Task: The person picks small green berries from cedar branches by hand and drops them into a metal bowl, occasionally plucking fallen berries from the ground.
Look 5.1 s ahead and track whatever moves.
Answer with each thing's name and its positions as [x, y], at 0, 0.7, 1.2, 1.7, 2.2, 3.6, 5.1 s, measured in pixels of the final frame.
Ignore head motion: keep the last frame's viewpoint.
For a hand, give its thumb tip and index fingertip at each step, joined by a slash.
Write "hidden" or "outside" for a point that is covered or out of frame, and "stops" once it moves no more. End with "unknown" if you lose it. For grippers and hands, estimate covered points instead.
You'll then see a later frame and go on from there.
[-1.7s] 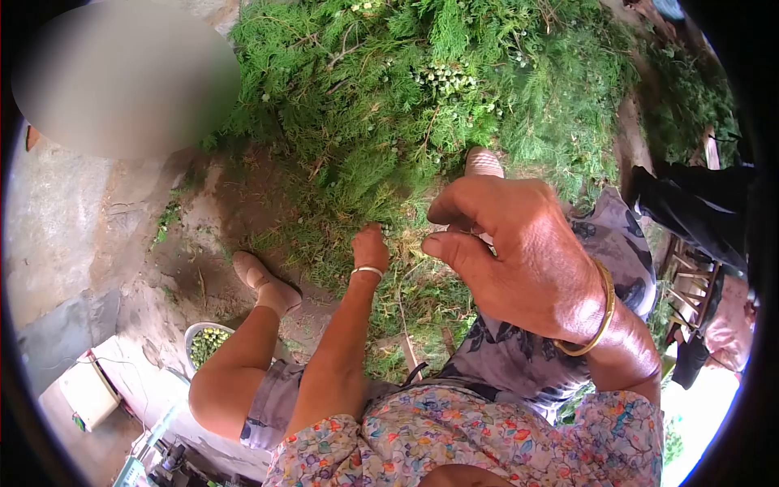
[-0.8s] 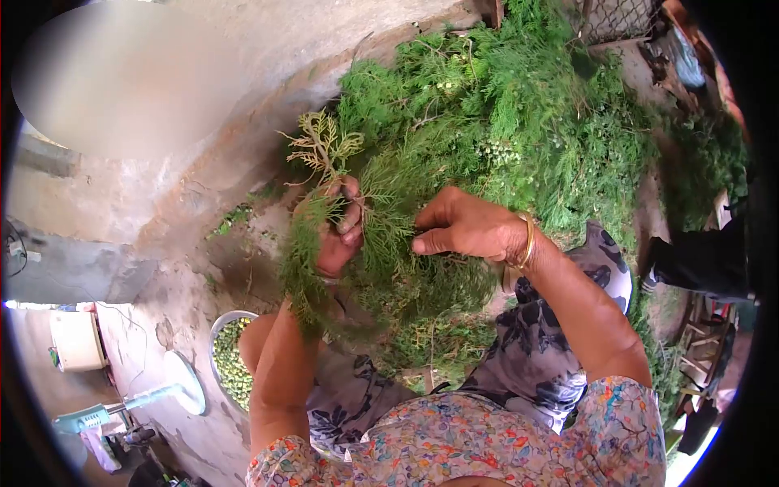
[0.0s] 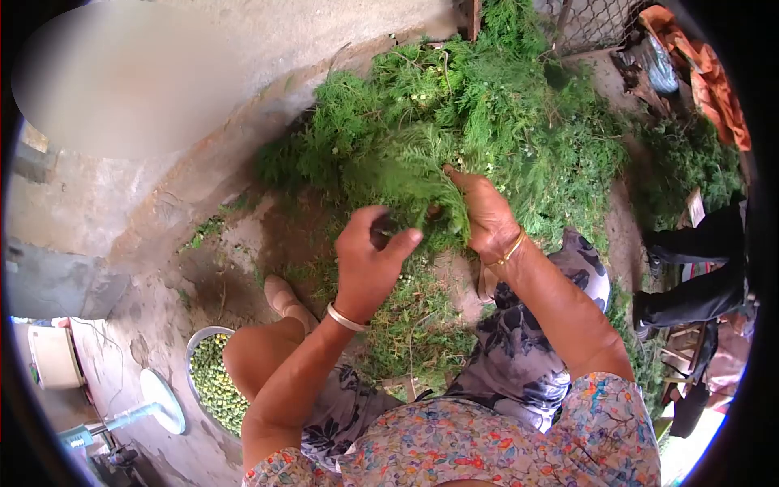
leafy cedar branch: [420, 183] [394, 187] [441, 161] [396, 183] [399, 181] [437, 156] [502, 139]
handful of green berries: hidden hidden [387, 265] hidden hidden [390, 254] [383, 245]
left hand: [417, 236]/[408, 224] [387, 223]/[388, 217] [390, 248]/[405, 251] [368, 221]/[370, 209] [369, 202]/[377, 204] [385, 231]/[394, 238] [375, 239]/[394, 226]
right hand: [445, 168]/[432, 174] [400, 175]/[397, 173] [446, 136]/[441, 138] [393, 175]/[390, 175] [385, 190]/[391, 193] [430, 145]/[437, 154] [497, 131]/[499, 139]

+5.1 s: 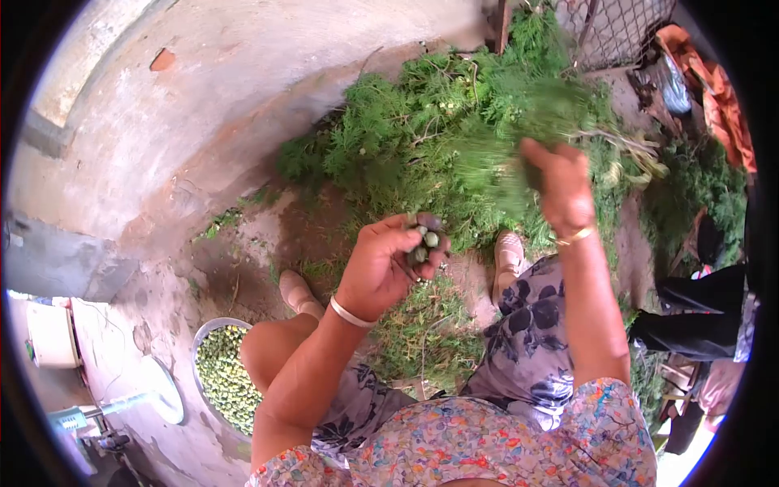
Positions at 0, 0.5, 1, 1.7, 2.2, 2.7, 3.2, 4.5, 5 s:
leafy cedar branch: [536, 152] [664, 357] hidden hidden hidden hidden hidden hidden hidden
handful of green berries: [425, 242] [436, 255] [470, 346] [455, 344] hidden hidden hidden hidden hidden
small cedar sprig with berry cluster: hidden hidden hidden hidden [423, 282] [423, 282] [423, 282] [405, 236] [414, 211]
left hand: [419, 235]/[435, 225] [395, 209]/[454, 234] [479, 327]/[487, 328] [469, 320]/[468, 325] [178, 345]/[183, 343] [200, 306]/[194, 297] [416, 282]/[416, 275] [415, 242]/[397, 210] [369, 225]/[356, 205]
right hand: [531, 144]/[532, 151] [653, 361]/[655, 367] [499, 323]/[492, 297] [542, 323]/[532, 327] [614, 335]/[616, 342] [632, 242]/[634, 240] [507, 208]/[511, 203] [425, 220]/[429, 228] [428, 196]/[425, 205]

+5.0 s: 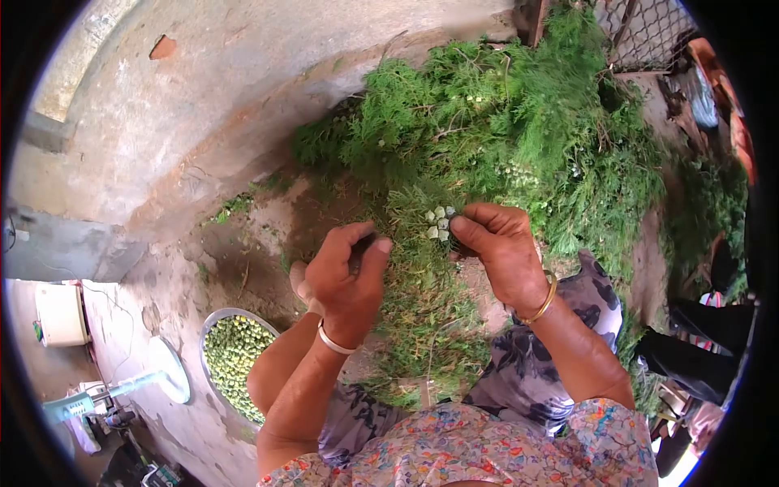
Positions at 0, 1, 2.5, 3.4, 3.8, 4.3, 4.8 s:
small cedar sprig with berry cluster: [435, 219] [449, 239] [459, 216] [446, 236] [449, 244] hidden hidden
handful of green berries: hidden hidden [410, 242] [419, 255] [408, 256] hidden hidden
left hand: [386, 248]/[372, 226] [457, 245]/[451, 236] [412, 231]/[418, 227] [447, 253]/[440, 243] [403, 243]/[415, 241] [427, 262]/[425, 264] [435, 264]/[431, 259]
right hand: [455, 223]/[450, 232] [472, 242]/[473, 258] [481, 224]/[473, 230] [465, 251]/[471, 266] [485, 281]/[488, 283] [508, 361]/[510, 356] [504, 343]/[497, 323]

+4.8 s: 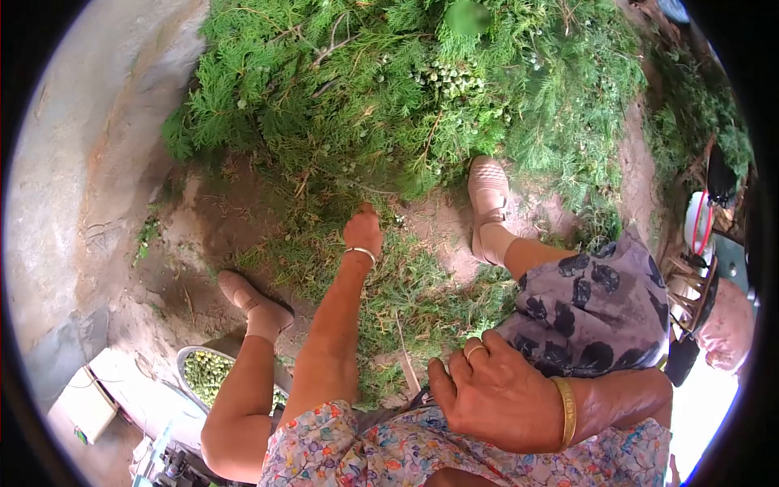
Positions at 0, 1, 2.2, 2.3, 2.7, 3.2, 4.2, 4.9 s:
handful of green berries: hidden hidden [327, 418] [324, 421] [356, 443] outside hidden hidden
left hand: [370, 221]/[363, 217] [348, 256]/[339, 246] [302, 420]/[310, 389] [349, 423]/[339, 394] [359, 452]/[351, 415] outside [176, 431]/[181, 424] [351, 261]/[318, 238]
right hand: [465, 395]/[450, 363] [449, 393]/[431, 361] [388, 405]/[390, 383] [385, 410]/[391, 389] [380, 440]/[382, 421] [355, 468]/[356, 448] [410, 391]/[419, 380] [441, 402]/[433, 392]

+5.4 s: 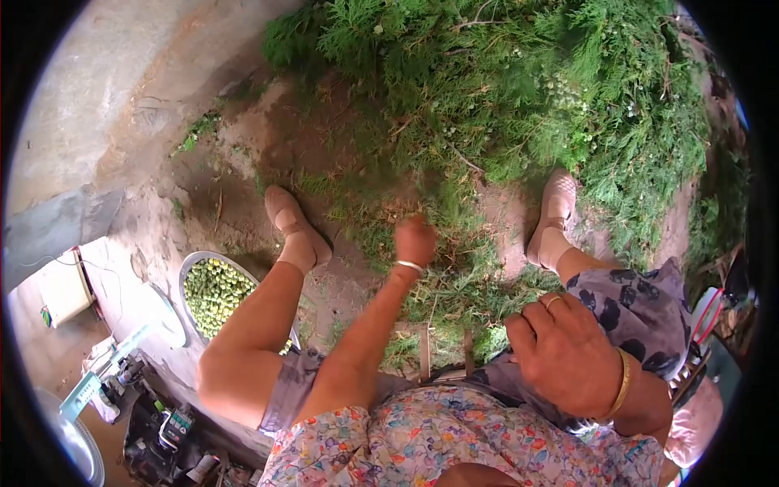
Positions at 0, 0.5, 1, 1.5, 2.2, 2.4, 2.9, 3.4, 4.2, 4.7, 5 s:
curved brown cedar twig: [466, 159] [466, 159] [466, 159] [466, 159] [466, 159] [466, 159] [466, 159] [466, 159] [415, 75] [447, 83] [508, 199]
handful of green berries: hidden hidden hidden hidden hidden hidden hidden hidden [422, 201] [450, 311] [438, 293]
left hand: [432, 229]/[429, 219] [364, 179]/[356, 171] [341, 168]/[340, 164] [420, 170]/[418, 158] [417, 180]/[417, 180] [431, 220]/[427, 215] [423, 198]/[422, 197] [433, 152]/[432, 143] [429, 162]/[430, 171] [469, 259]/[482, 274] [463, 240]/[471, 242]
right hand: [533, 352]/[531, 334] [531, 334]/[529, 315] [531, 336]/[532, 317] [533, 339]/[534, 320] [540, 343]/[540, 320] [541, 340]/[544, 320] [540, 344]/[540, 320] [543, 341]/[548, 324] [558, 276]/[566, 254] [501, 286]/[485, 250] [518, 252]/[505, 222]

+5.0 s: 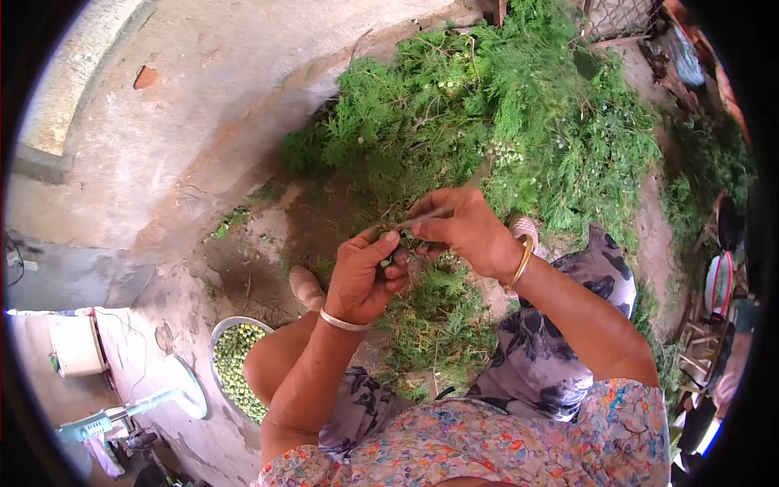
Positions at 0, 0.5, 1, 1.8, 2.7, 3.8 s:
curved brown cedar twig: [424, 218] [428, 229] [443, 245] [461, 293] hidden hidden
handful of green berries: [387, 262] [387, 272] [371, 272] [393, 291] hidden [368, 252]
left hand: [391, 231]/[399, 235] [388, 240]/[393, 240] [371, 239]/[383, 245] [400, 261]/[409, 268] [400, 250]/[410, 243] [359, 244]/[369, 237]
right hand: [415, 228]/[410, 220] [417, 244]/[415, 238] [423, 227]/[415, 221] [414, 244]/[412, 245] [403, 239]/[403, 239] [414, 232]/[400, 227]

